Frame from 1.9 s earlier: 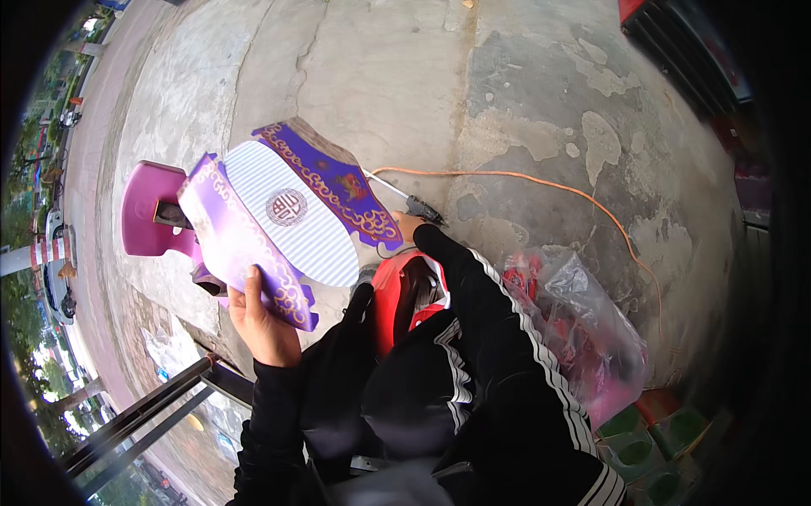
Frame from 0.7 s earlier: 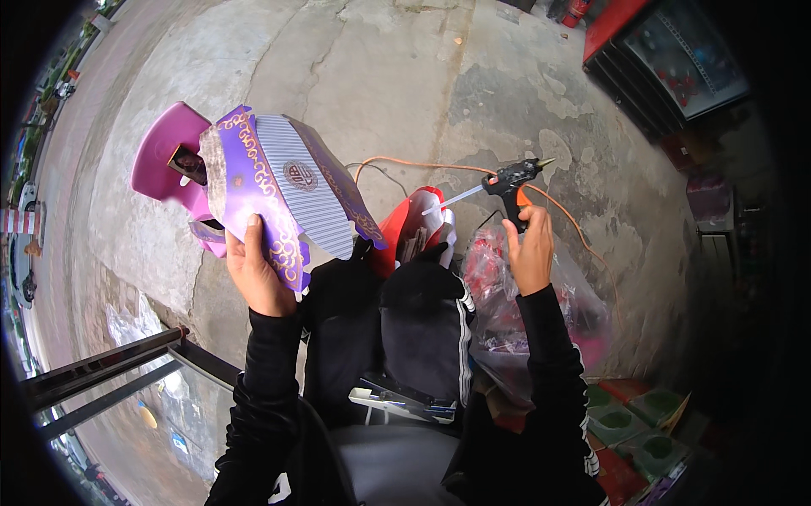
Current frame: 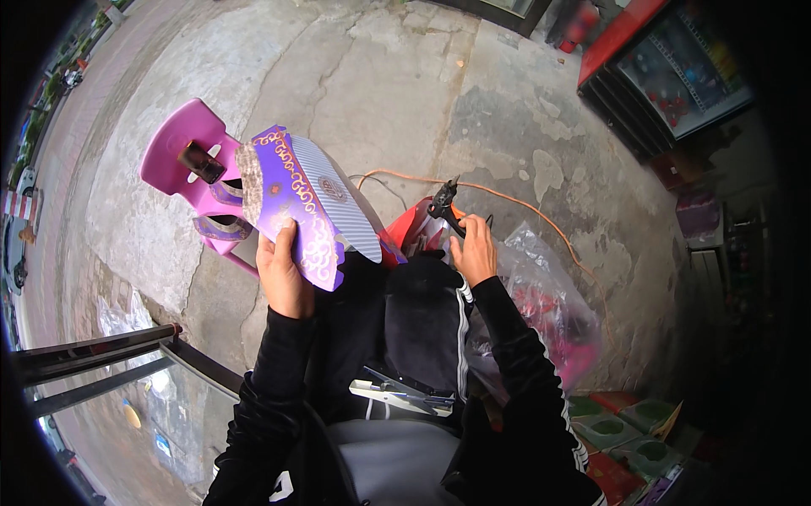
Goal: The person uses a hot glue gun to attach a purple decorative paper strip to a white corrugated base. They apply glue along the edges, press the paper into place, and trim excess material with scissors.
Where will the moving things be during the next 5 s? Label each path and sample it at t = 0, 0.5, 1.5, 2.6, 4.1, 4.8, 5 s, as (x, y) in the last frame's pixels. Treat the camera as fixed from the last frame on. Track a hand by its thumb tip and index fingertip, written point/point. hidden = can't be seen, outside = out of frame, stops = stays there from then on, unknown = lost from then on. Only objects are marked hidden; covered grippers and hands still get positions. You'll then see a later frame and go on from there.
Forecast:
purple paper shoe with white striped sole: (317, 200) (317, 193) (319, 195) (305, 219) (273, 208) (380, 323) (335, 332)
black hot glue gun: (445, 202) (449, 203) (461, 191) (398, 205) (503, 157) (441, 170) (432, 186)
left hand: (282, 221)/(287, 206) (284, 213)/(286, 196) (284, 212)/(287, 198) (255, 230)/(263, 230) (236, 261)/(260, 246) (360, 393)/(377, 385) (320, 399)/(332, 383)
right hand: (453, 240)/(463, 224) (457, 228)/(466, 214) (466, 219)/(470, 207) (376, 214)/(386, 222) (489, 191)/(510, 191) (453, 215)/(457, 210) (440, 230)/(444, 223)

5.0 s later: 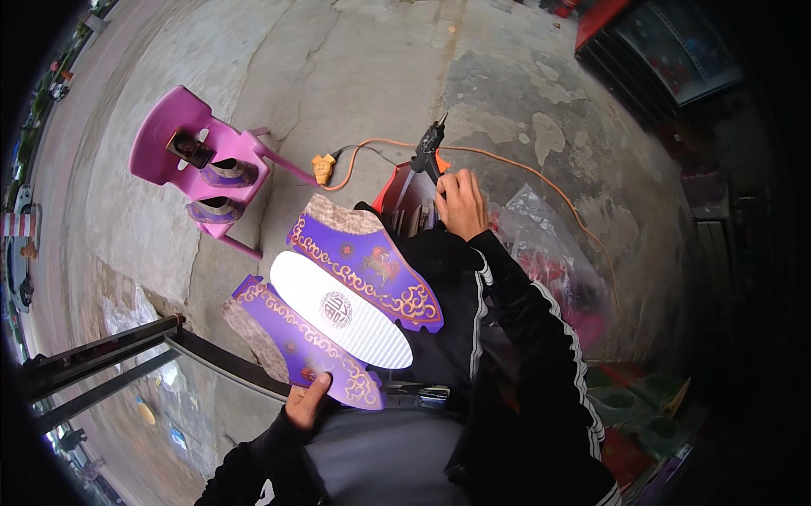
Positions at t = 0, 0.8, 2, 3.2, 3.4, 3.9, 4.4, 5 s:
purple paper shoe with white striped sole: (336, 307) (268, 254) (213, 226) (285, 271) (288, 271) (330, 257) (319, 259) (288, 282)
black hot glue gun: (428, 151) (407, 179) (394, 179) stops
left hand: (324, 378)/(335, 360) (253, 293)/(262, 267) (242, 271)/(251, 248) (348, 337)/(341, 297) (346, 339)/(340, 303) (383, 320)/(388, 294) (385, 314)/(390, 286) (332, 327)/(336, 297)
right hand: (440, 195)/(443, 188) (441, 212)/(444, 185) (356, 276)/(371, 241) (377, 312)/(380, 294) (376, 314)/(378, 305) (412, 289)/(413, 282) (426, 275)/(424, 270) (394, 312)/(394, 295)

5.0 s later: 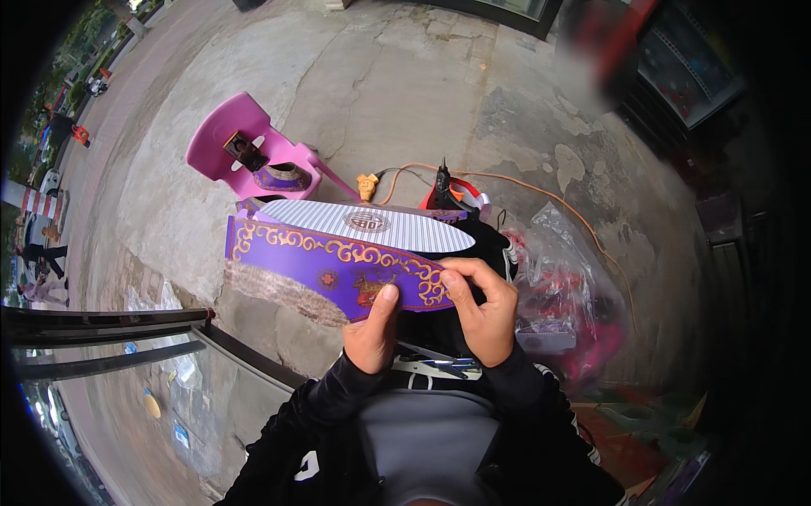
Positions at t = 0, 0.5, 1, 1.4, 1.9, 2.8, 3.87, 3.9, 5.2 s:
purple paper shoe with white striped sole: (355, 247) (333, 233) (343, 205) (334, 206) (398, 223) (422, 245) (414, 236) stops
black hot glue gun: (442, 188) (442, 188) (447, 177) (580, 119) (505, 241) (497, 257) (491, 291) stops
left hand: (388, 289)/(393, 266) (350, 277)/(346, 248) (341, 246)/(337, 223) (354, 239)/(352, 215) (373, 267)/(386, 236) (390, 285)/(405, 259) (411, 297)/(405, 267) (411, 297)/(405, 267) (413, 299)/(413, 272)
right hand: (443, 276)/(444, 265) (455, 263)/(456, 243) (457, 204)/(459, 175) (569, 133)/(586, 119) (521, 267)/(507, 247) (515, 282)/(483, 277) (500, 320)/(498, 309) stops

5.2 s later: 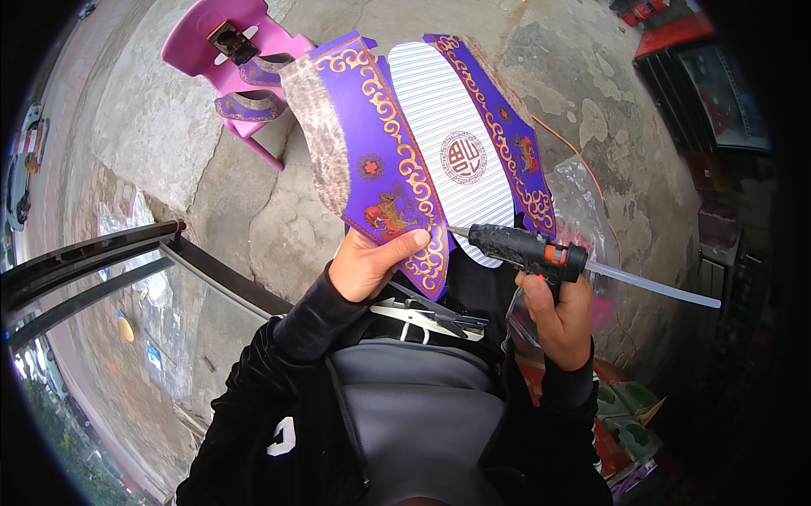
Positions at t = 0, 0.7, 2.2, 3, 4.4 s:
purple paper shoe with white striped sole: (437, 157) (437, 154) (430, 156) (426, 154) (329, 114)
black hot glue gun: (527, 253) (530, 267) (536, 280) (536, 279) (614, 87)
left hand: (421, 237)/(426, 202) (421, 234)/(425, 197) (411, 227)/(422, 203) (410, 225)/(421, 200) (320, 170)/(331, 150)
right hand: (522, 283)/(524, 267) (525, 296)/(529, 274) (520, 310)/(527, 283) (521, 308)/(530, 279) (575, 131)/(597, 94)

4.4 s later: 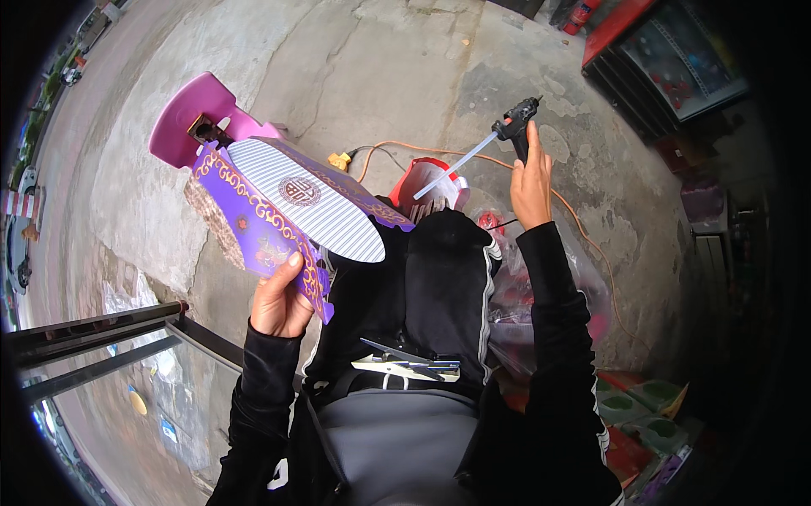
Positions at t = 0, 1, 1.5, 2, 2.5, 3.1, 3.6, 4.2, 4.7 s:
purple paper shoe with white striped sole: (291, 206) (298, 190) (354, 179) (359, 192) (351, 194) (378, 178) (409, 172) (384, 189) (403, 191)
black hot glue gun: (517, 124) (414, 164) stops
left hand: (291, 255)/(298, 236) (305, 237)/(314, 214) (328, 241)/(338, 202) (325, 255)/(360, 222) (349, 243)/(358, 211) (351, 236)/(360, 205) (361, 234)/(364, 201) (364, 250)/(377, 225) (373, 259)/(387, 228)
right hand: (521, 166)/(533, 125) (470, 166)/(470, 182) (422, 209)/(387, 200) (392, 230)/(385, 198) (397, 239)/(381, 215) (389, 242)/(386, 202) (387, 253)/(399, 198) (401, 232)/(394, 210) (399, 243)/(399, 189)

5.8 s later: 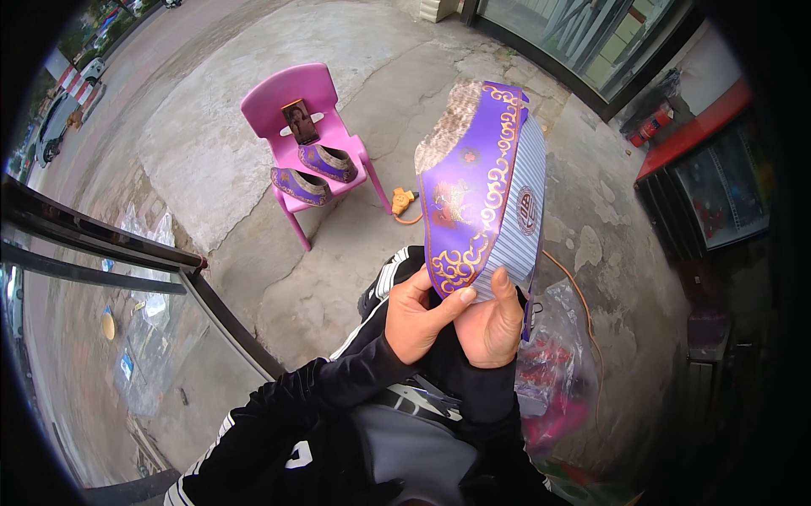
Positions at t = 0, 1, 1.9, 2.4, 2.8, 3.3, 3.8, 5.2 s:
purple paper shoe with white striped sole: (494, 196) (478, 199) (464, 228) (412, 218) (444, 225) (445, 256) (451, 266) (450, 261)
black hot glue gun: (504, 224) (504, 224) (504, 224) (504, 224) (496, 228) (652, 251) (553, 329) (538, 330)
left hand: (470, 295)/(470, 270) (454, 281)/(457, 259) (431, 277)/(444, 271) (400, 226)/(417, 225) (440, 245)/(448, 239) (454, 284)/(469, 278) (444, 298)/(455, 292) (456, 306)/(462, 295)
right hand: (507, 271)/(481, 235) (474, 273)/(470, 235) (461, 268)/(458, 246) (524, 248)/(521, 244) (492, 254)/(500, 228) (645, 264)/(645, 250) (533, 367)/(522, 349) (518, 370)/(526, 353)

